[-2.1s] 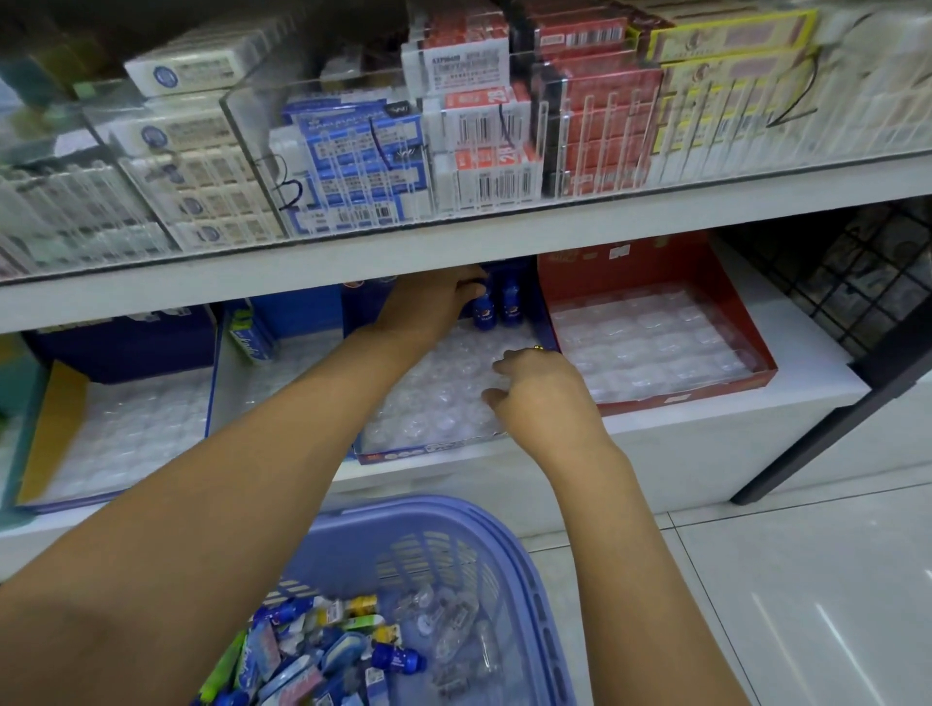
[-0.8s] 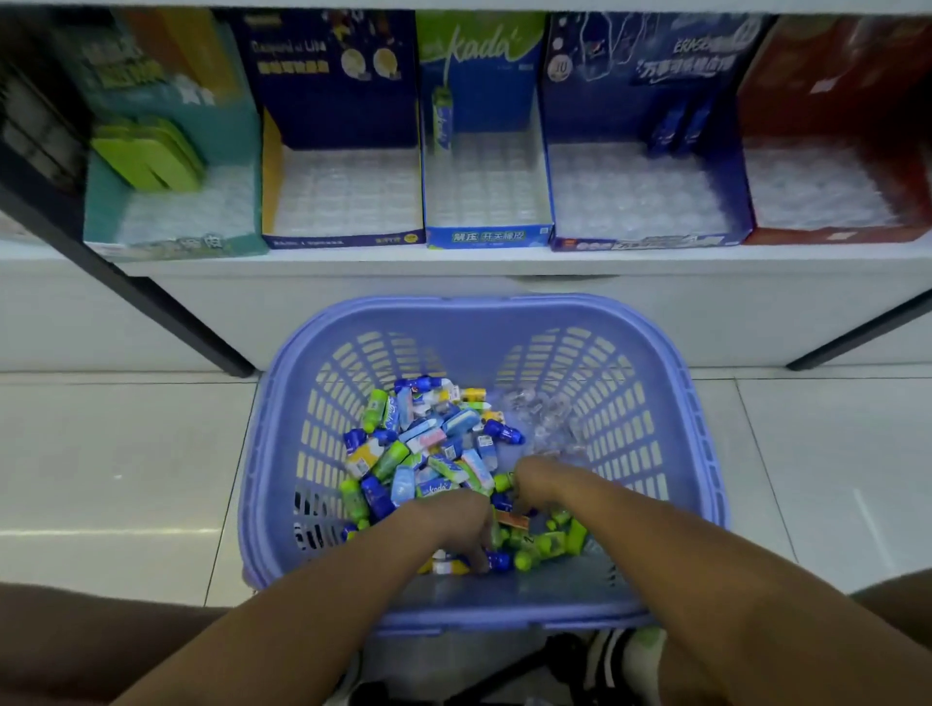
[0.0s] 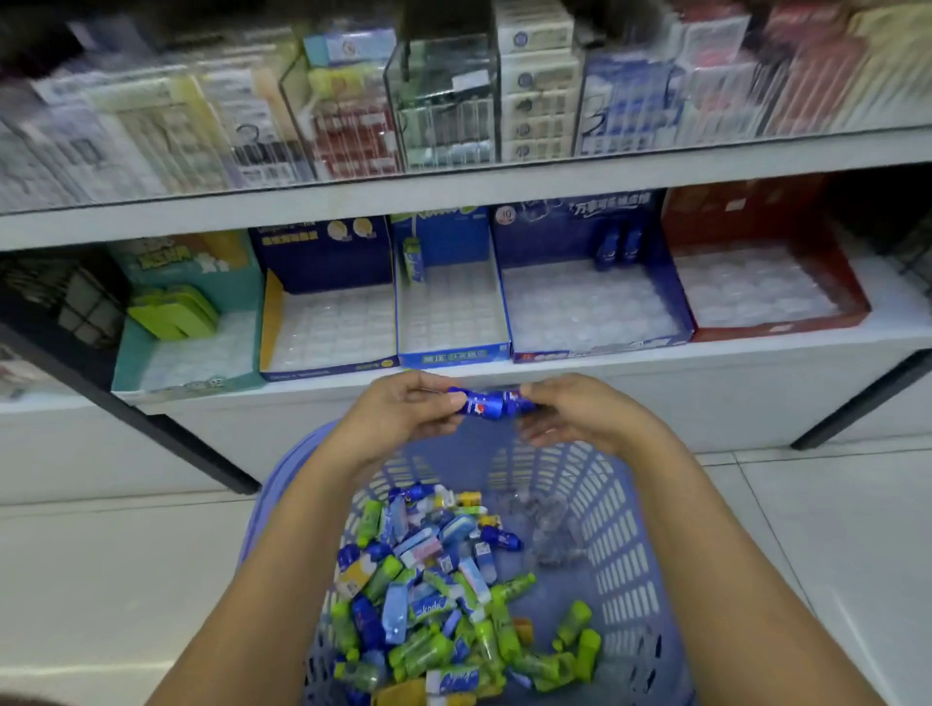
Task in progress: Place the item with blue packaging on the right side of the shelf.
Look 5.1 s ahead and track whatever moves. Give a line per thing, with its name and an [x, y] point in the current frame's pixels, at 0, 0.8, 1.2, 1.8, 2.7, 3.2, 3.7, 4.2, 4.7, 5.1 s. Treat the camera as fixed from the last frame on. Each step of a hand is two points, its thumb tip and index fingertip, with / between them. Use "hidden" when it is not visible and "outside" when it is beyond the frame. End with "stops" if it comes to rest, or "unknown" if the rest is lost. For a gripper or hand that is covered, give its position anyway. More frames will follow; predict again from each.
blue Pepsi bottle-shaped eraser: [476, 403] [610, 282] [595, 241] [589, 248] stops
blue Pepsi bottle-shaped eraser: [515, 403] [667, 258] [652, 289] [648, 294] [649, 271] [592, 268] stops
left hand: [459, 402]/[460, 393] [597, 280]/[584, 266] [590, 250]/[576, 228] [591, 231]/[579, 219] [644, 273]/[650, 245] [594, 268]/[583, 246] [590, 280]/[581, 255] [494, 374]/[486, 390] [361, 561]/[375, 535] [372, 555]/[378, 531]
right hand: [516, 387]/[510, 406] [665, 258]/[662, 256] [649, 285]/[650, 279] [647, 285]/[649, 281] [645, 252]/[663, 241] [611, 309]/[620, 298] [617, 314]/[621, 304] [509, 437]/[522, 432] [502, 545]/[503, 538] [485, 562]/[496, 551]

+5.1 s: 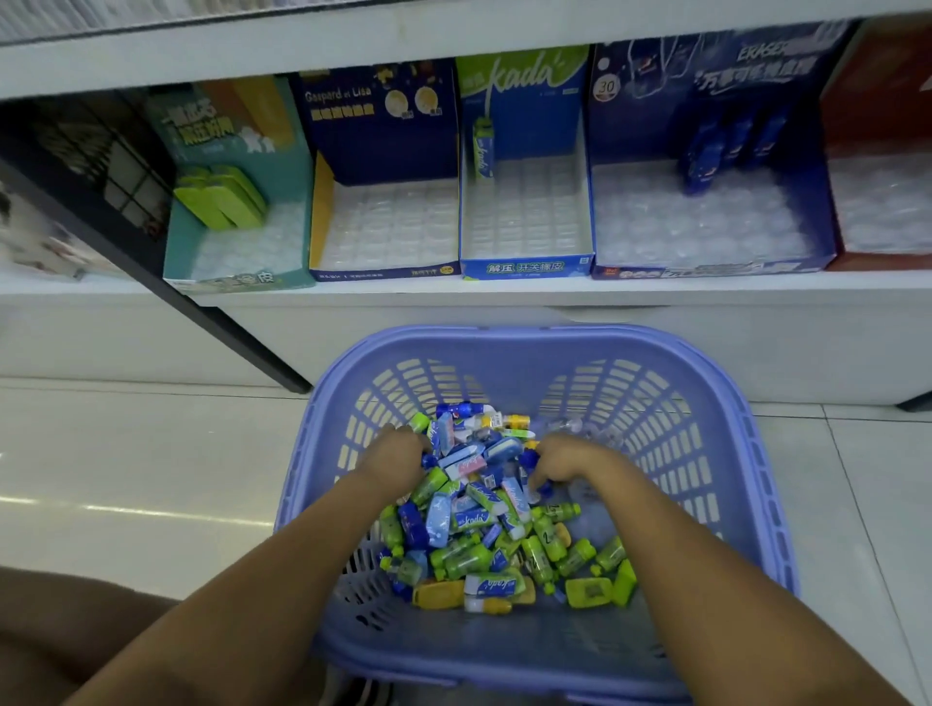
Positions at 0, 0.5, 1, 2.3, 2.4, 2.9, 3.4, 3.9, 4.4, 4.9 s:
blue Pepsi bottle-shaped eraser: [428, 460] [453, 391] [700, 192] [738, 161] stops
blue Pepsi bottle-shaped eraser: [530, 461] [553, 377] [786, 136] [889, 154] [885, 158] [923, 155] [877, 131] [776, 150] [763, 164] [773, 148]
left hand: [417, 463]/[424, 442] [468, 399]/[459, 399] [680, 159]/[669, 181] [753, 136]/[744, 128] [756, 134]/[747, 126] outside/[930, 92] [888, 82]/[882, 77] [806, 117]/[794, 114] [787, 136]/[777, 123] [466, 456]/[441, 469]
right hand: [530, 485]/[541, 475] [557, 362]/[541, 370] [851, 105]/[792, 118] outside/[920, 127] outside/[924, 128] outside/[931, 128] [898, 119]/[898, 114] [706, 226]/[711, 226] [711, 224]/[713, 220] [513, 450]/[520, 441]

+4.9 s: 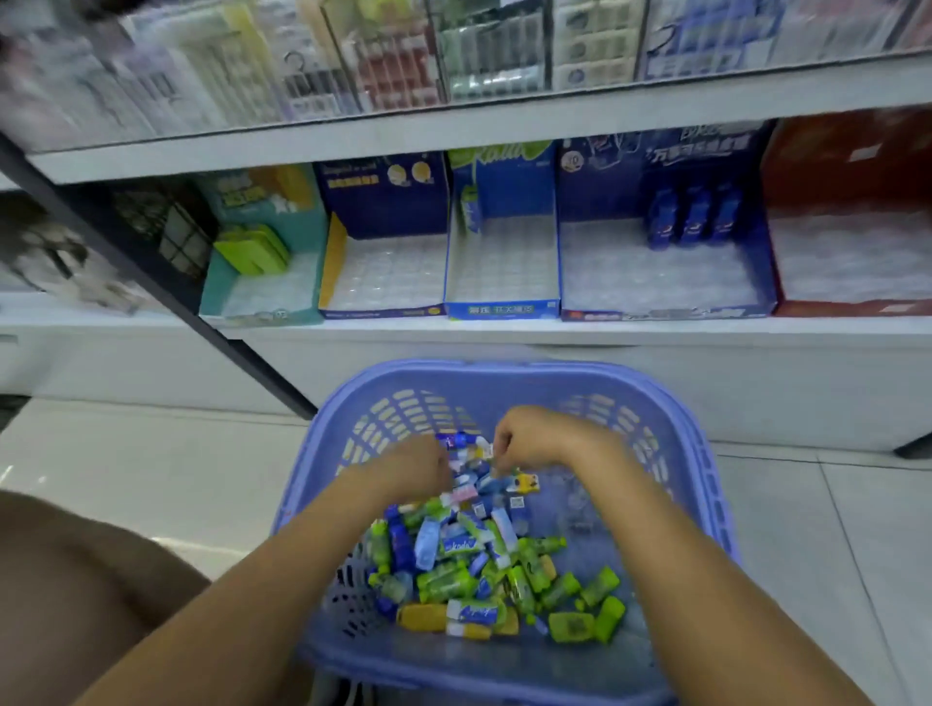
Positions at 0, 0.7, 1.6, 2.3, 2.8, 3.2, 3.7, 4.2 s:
blue Pepsi bottle-shaped eraser: [400, 543] [392, 559] [380, 362] [722, 248] [790, 226] [730, 214] [741, 235] [735, 233]
blue Pepsi bottle-shaped eraser: hidden [397, 486] [451, 388] [756, 213] [852, 216] [875, 228] [872, 229] [864, 217]
left hand: [451, 478]/[426, 489] [385, 582]/[371, 553] [371, 370]/[378, 349] [684, 236]/[694, 234] [757, 197]/[755, 195] [748, 178]/[720, 194] [759, 210]/[734, 211] [805, 159]/[755, 191]
right hand: [492, 473]/[501, 466] [402, 499]/[402, 477] [442, 382]/[439, 393] [766, 205]/[751, 220] [859, 204]/[849, 215] [879, 222]/[877, 221] [872, 223]/[875, 217] [834, 227]/[883, 203]

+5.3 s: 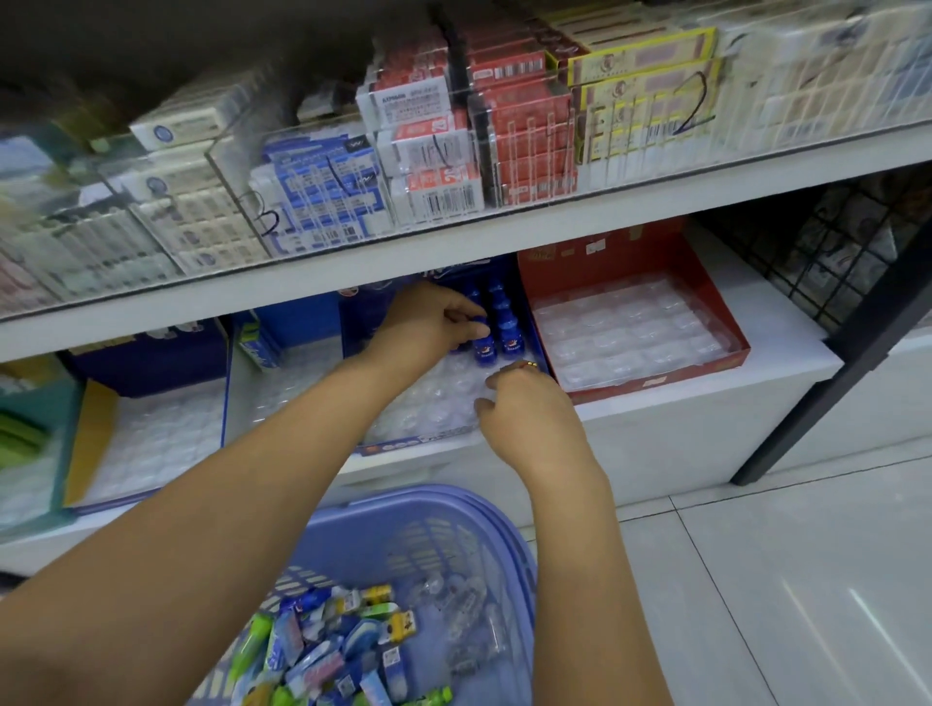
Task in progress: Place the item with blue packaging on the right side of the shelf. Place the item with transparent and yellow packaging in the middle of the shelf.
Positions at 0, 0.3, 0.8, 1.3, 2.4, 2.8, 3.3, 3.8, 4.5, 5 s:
clear-capped eraser in blue sleeve: hidden hidden hidden [345, 645] [286, 623] [183, 401] [222, 364] [204, 370] stops
clear-capped eraser in blue sleeve: hidden hidden hidden [315, 664] [135, 561] [73, 489] [92, 490] [94, 479] [182, 374] [198, 377]
left hand: [485, 328]/[482, 308] [392, 335]/[374, 383] outside/[275, 672] [327, 658]/[337, 645] [119, 511]/[146, 560] [85, 471]/[101, 472] [106, 471]/[116, 476] [98, 476]/[120, 467] [171, 488]/[170, 447] [164, 488]/[173, 452]
right hand: [484, 389]/[490, 380] [403, 434]/[423, 442] [354, 672]/[334, 670] [335, 670]/[331, 654] [271, 608]/[240, 620] [153, 396]/[159, 388] [208, 358]/[214, 343] [171, 371]/[182, 345] [182, 360]/[188, 350] [193, 355]/[213, 345]

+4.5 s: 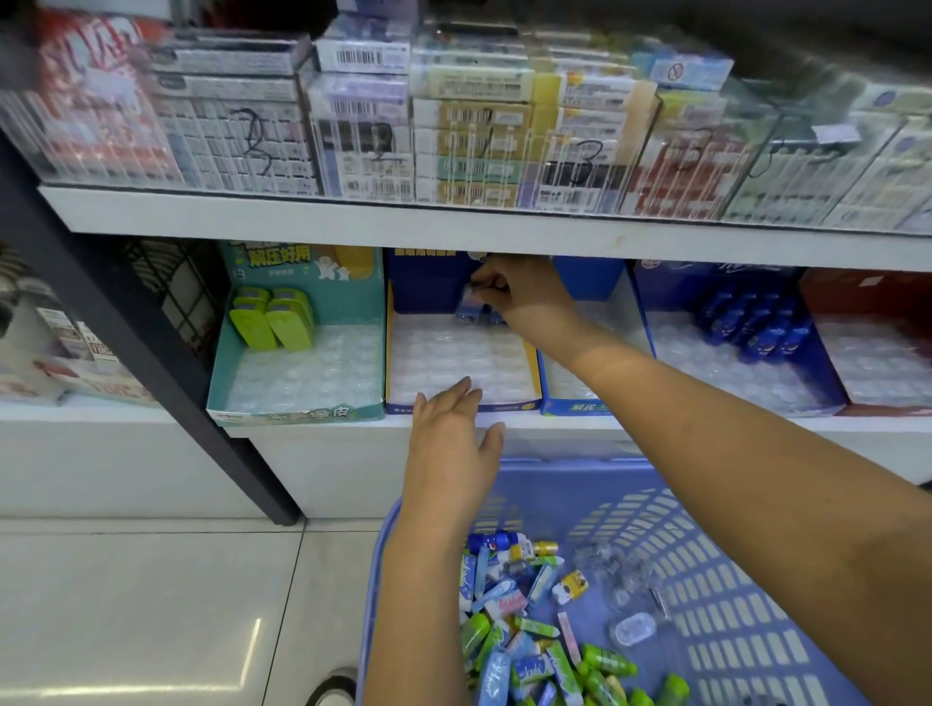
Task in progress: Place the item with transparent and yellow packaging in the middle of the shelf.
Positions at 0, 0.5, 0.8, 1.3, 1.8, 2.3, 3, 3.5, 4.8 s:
clear-capped eraser in yellow sleeve: [537, 549] [537, 549] [537, 549] [534, 558] [531, 565] [514, 370] [409, 305] stops
clear-capped eraser in yellow sleeve: hidden hidden [459, 639] [458, 577] [457, 513] [456, 446] [390, 394] [422, 340] [440, 305]
left hand: [493, 408]/[475, 369] [490, 407]/[475, 375] [497, 442]/[500, 462] [455, 624]/[449, 618] [480, 619]/[461, 619] [444, 406]/[468, 426] [403, 392]/[394, 366] [433, 370]/[408, 336] [522, 579]/[534, 586]
right hand: [480, 288]/[474, 280] [483, 286]/[486, 281] [505, 388]/[513, 379] [533, 588]/[512, 549] [532, 573]/[533, 571] [508, 372]/[512, 348] [420, 293]/[421, 283] [429, 330]/[430, 310] [572, 550]/[556, 546]

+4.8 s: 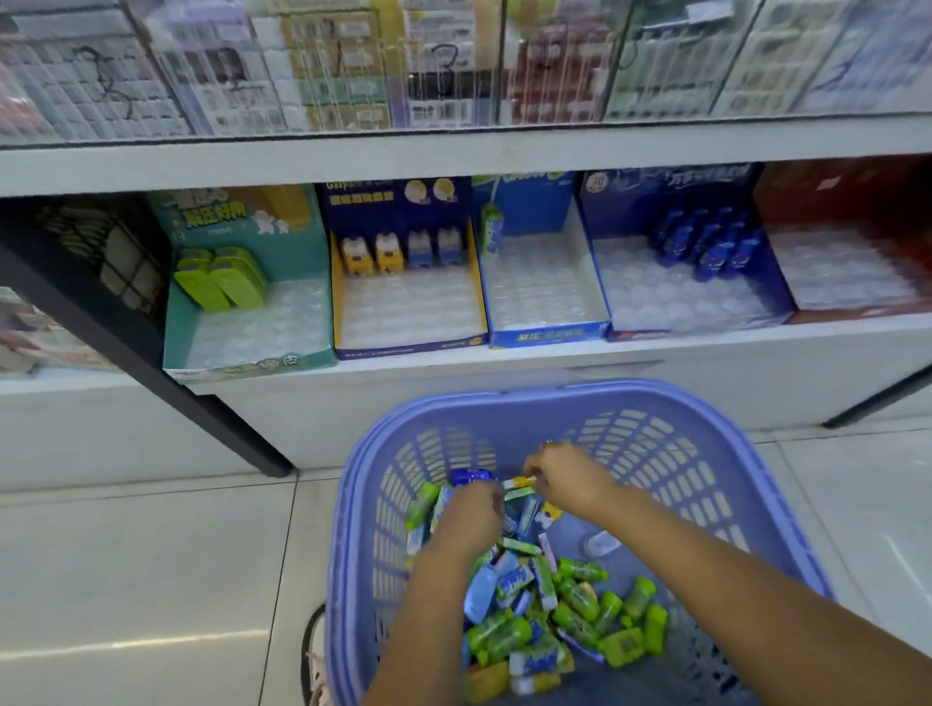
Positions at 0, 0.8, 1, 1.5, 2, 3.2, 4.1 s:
clear-capped eraser in yellow sleeve: [548, 514] [577, 523] [584, 500] [522, 375] [366, 249] [356, 266] [356, 266]
clear-capped eraser in yellow sleeve: [518, 482] [534, 498] [535, 500] [471, 408] [280, 367] [366, 341] [400, 263]
left hand: [491, 503]/[504, 510] [515, 499]/[521, 481] [524, 504]/[521, 490] [480, 398]/[486, 411] [269, 345]/[282, 355] [383, 343]/[344, 326] [449, 369]/[420, 313]
right hand: [539, 475]/[526, 473] [568, 531]/[584, 518] [567, 509]/[592, 503] [520, 361]/[510, 355] [370, 242]/[372, 226] [341, 343]/[328, 313] [390, 255]/[399, 245]

